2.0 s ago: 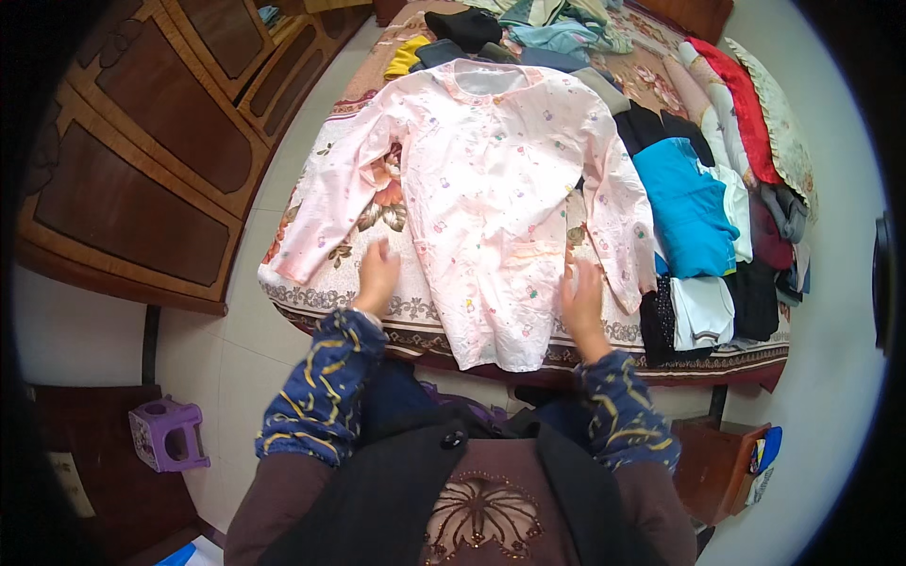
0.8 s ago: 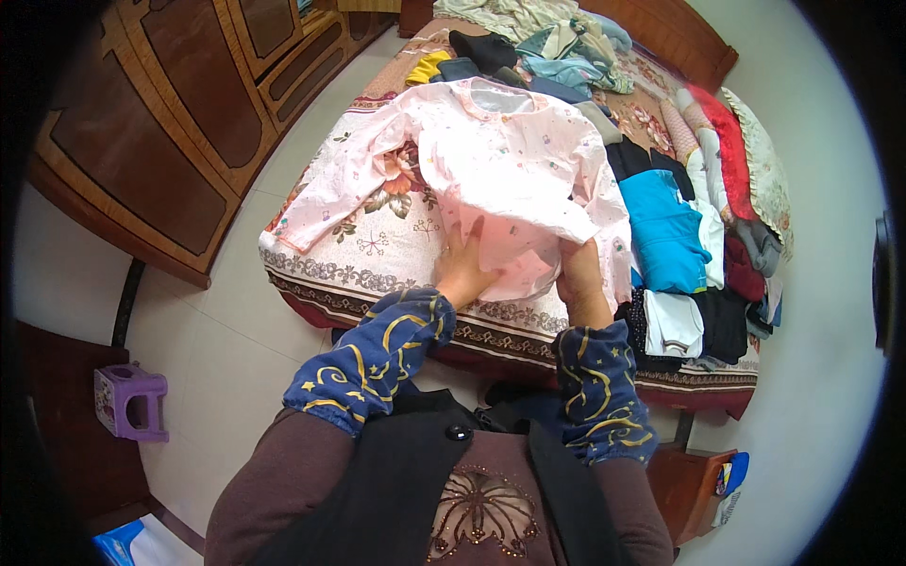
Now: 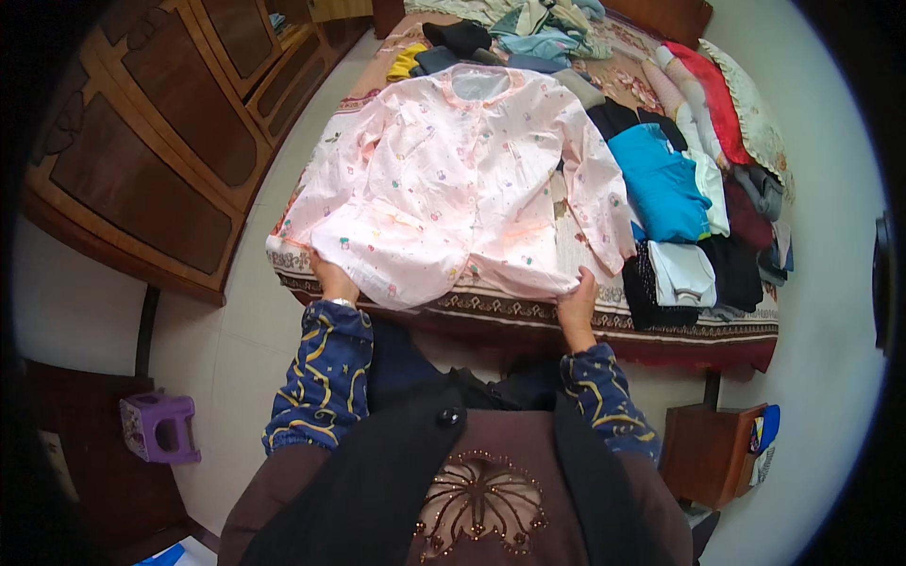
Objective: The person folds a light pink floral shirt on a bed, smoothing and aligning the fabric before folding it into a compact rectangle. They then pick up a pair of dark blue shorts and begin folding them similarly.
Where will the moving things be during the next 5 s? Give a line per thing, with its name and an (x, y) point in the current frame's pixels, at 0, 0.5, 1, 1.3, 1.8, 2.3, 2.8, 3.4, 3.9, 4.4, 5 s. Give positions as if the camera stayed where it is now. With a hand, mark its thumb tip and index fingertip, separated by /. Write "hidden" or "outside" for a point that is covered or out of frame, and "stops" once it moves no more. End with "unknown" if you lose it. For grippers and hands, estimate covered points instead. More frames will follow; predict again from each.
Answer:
light pink floral shirt: (460, 173) (463, 159) (460, 196) (460, 195) (467, 191) (470, 183) (483, 67) (472, 185) (464, 199) (467, 197) (471, 195)
left hand: (321, 233)/(333, 221) (331, 209)/(337, 201) (332, 290)/(324, 286) (324, 285)/(316, 268) (343, 273)/(336, 265) (275, 273)/(280, 270) (236, 38)/(237, 27) (320, 267)/(315, 251) (402, 314)/(411, 294) (429, 316)/(437, 303) (444, 322)/(449, 311)
right hand: (567, 284)/(580, 268) (630, 194)/(632, 181) (564, 312)/(568, 311) (588, 281)/(584, 276) (526, 286)/(530, 282) (607, 285)/(616, 266) (704, 54)/(695, 46) (595, 295)/(596, 283) (529, 321)/(531, 296) (522, 283)/(525, 285) (520, 273)/(524, 279)

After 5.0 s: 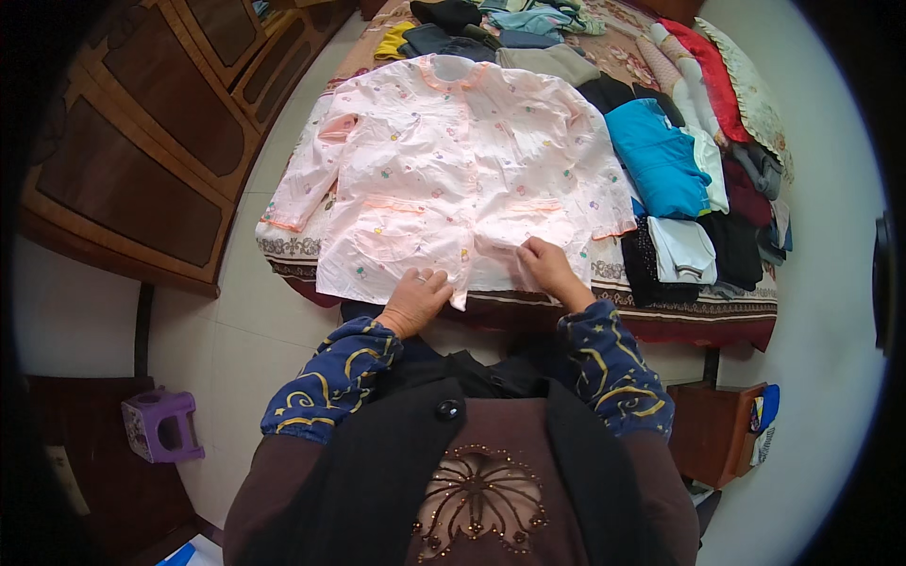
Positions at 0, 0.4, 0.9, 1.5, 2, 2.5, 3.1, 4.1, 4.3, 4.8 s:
light pink floral shirt: (464, 170) (462, 172) (463, 169) (458, 168) (457, 176) (436, 171) (436, 152) (415, 163) (403, 177) (406, 174)
left hand: (441, 301)/(446, 290) (427, 270)/(431, 262) (429, 280)/(435, 267) (440, 295)/(444, 285) (381, 268)/(349, 242) (369, 268)/(341, 270) (421, 264)/(396, 252) (384, 211)/(375, 184) (367, 222)/(371, 198) (356, 195)/(376, 196)
right hand: (517, 249)/(521, 255) (516, 263)/(524, 258) (484, 282)/(494, 275) (470, 270)/(476, 271) (559, 231)/(588, 216) (450, 276)/(440, 261) (427, 282)/(421, 277) (464, 304)/(454, 309) (467, 246)/(467, 257) (501, 175)/(498, 177)

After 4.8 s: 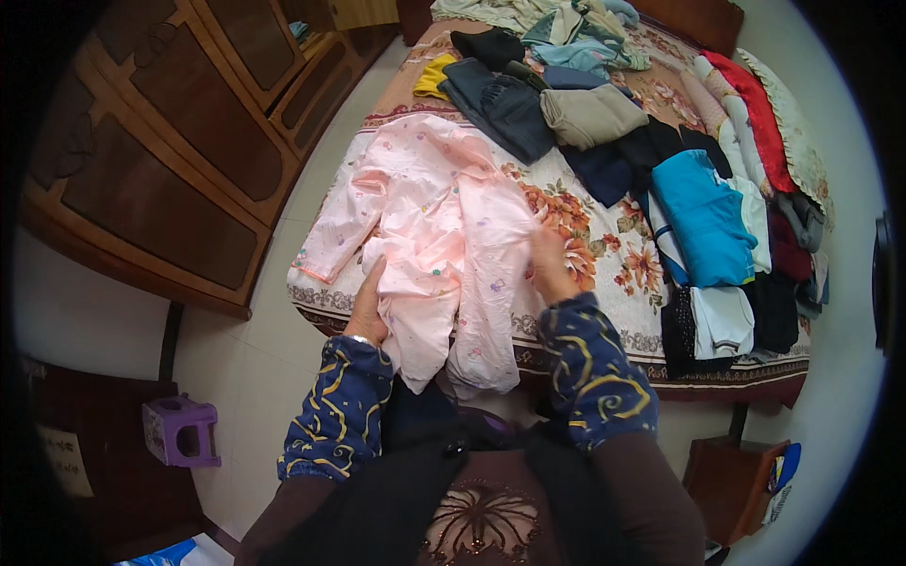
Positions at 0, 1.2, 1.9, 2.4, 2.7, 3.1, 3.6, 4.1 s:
light pink floral shirt: (439, 233) (522, 209) (497, 237) (487, 249) (484, 253) (486, 204) (489, 212) (473, 218)
left hand: (385, 259)/(406, 256) (370, 156)/(372, 158) (362, 214)/(362, 210) (388, 239)/(382, 235) (377, 203)/(375, 201) (375, 120)/(345, 107) (357, 245)/(353, 244) (326, 304)/(320, 291)
right hand: (539, 233)/(535, 235) (649, 153)/(661, 137) (505, 331)/(505, 329) (506, 180)/(500, 151) (517, 179)/(511, 174) (542, 106)/(555, 73) (487, 309)/(484, 272) (482, 334)/(472, 321)

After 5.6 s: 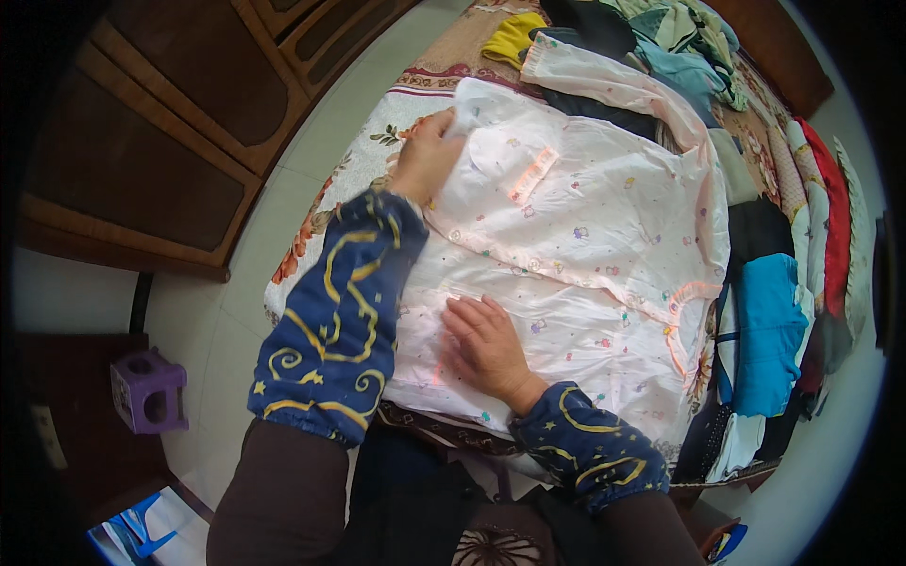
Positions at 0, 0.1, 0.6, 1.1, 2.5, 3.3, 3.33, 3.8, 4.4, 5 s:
light pink floral shirt: (552, 266) (551, 268) (533, 265) (519, 238) (524, 272) (561, 271) (561, 271) (546, 268) (546, 263) (560, 298)
left hand: (472, 147)/(468, 140) (499, 174)/(499, 161) (463, 192)/(451, 189) (434, 69)/(424, 66) (283, 272)/(276, 274) (465, 301)/(462, 259) (465, 303)/(461, 260) (460, 321)/(460, 282) (498, 451)/(496, 424) (499, 488)/(507, 467)
right hand: (456, 344)/(457, 309) (485, 311)/(499, 278) (574, 169)/(565, 174) (572, 80)/(559, 74) (539, 432)/(535, 422) (557, 361)/(569, 331) (575, 355)/(589, 328) (667, 356)/(689, 353) (649, 402)/(644, 402) (624, 421)/(613, 409)

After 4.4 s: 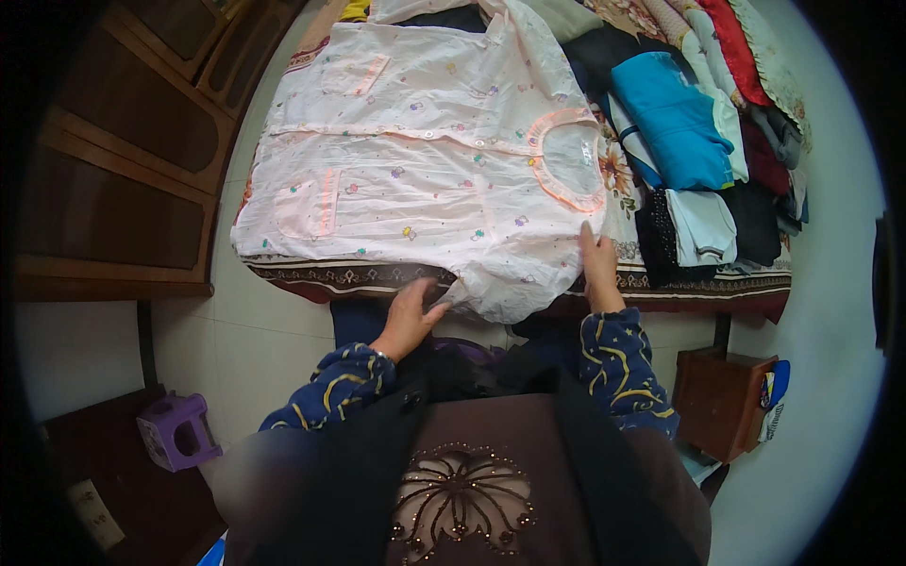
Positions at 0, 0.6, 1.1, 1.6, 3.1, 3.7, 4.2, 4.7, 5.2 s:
light pink floral shirt: (425, 141) (424, 147) (432, 150) (431, 152) (425, 157) (422, 130) (412, 130) (381, 147) (352, 162)
left hand: (446, 307)/(435, 283) (446, 327)/(454, 313) (417, 345)/(425, 324) (430, 368)/(441, 335) (412, 269)/(435, 242) (307, 144)/(277, 130) (281, 173)/(266, 178) (247, 221)/(243, 210) (218, 201)/(217, 194)
right hand: (579, 224)/(583, 233) (563, 249)/(552, 246) (572, 269)/(553, 251) (559, 256)/(565, 233) (481, 312)/(464, 272) (570, 138)/(584, 135) (497, 177)/(505, 147) (409, 177)/(403, 142) (412, 135)/(417, 121)

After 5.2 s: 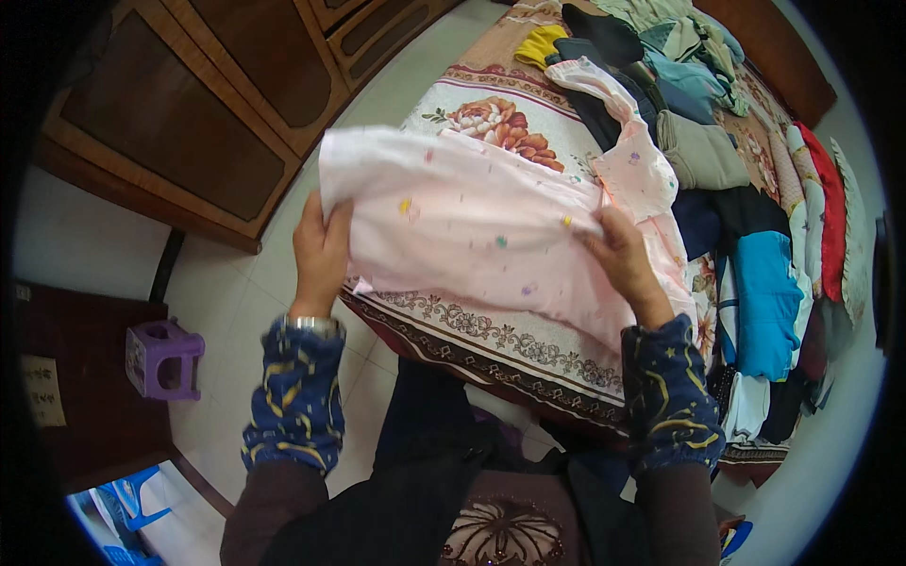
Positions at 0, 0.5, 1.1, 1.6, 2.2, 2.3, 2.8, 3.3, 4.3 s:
light pink floral shirt: (510, 233) (518, 225) (517, 225) (579, 256) (574, 270) (562, 277) (536, 304) (544, 303) (555, 292)
left hand: (345, 200)/(344, 189) (379, 213)/(361, 209) (396, 249)/(394, 253) (352, 239)/(353, 237) (323, 218)/(326, 217) (317, 238)/(321, 238) (316, 295)/(315, 294) (489, 232)/(511, 211) (497, 230)/(495, 211)
right hand: (577, 236)/(588, 225) (597, 237)/(610, 216) (622, 280)/(638, 263) (664, 353)/(683, 349) (718, 342)/(710, 340) (709, 342)/(701, 343) (674, 371)/(685, 372) (633, 246)/(655, 226) (695, 169)/(706, 160)

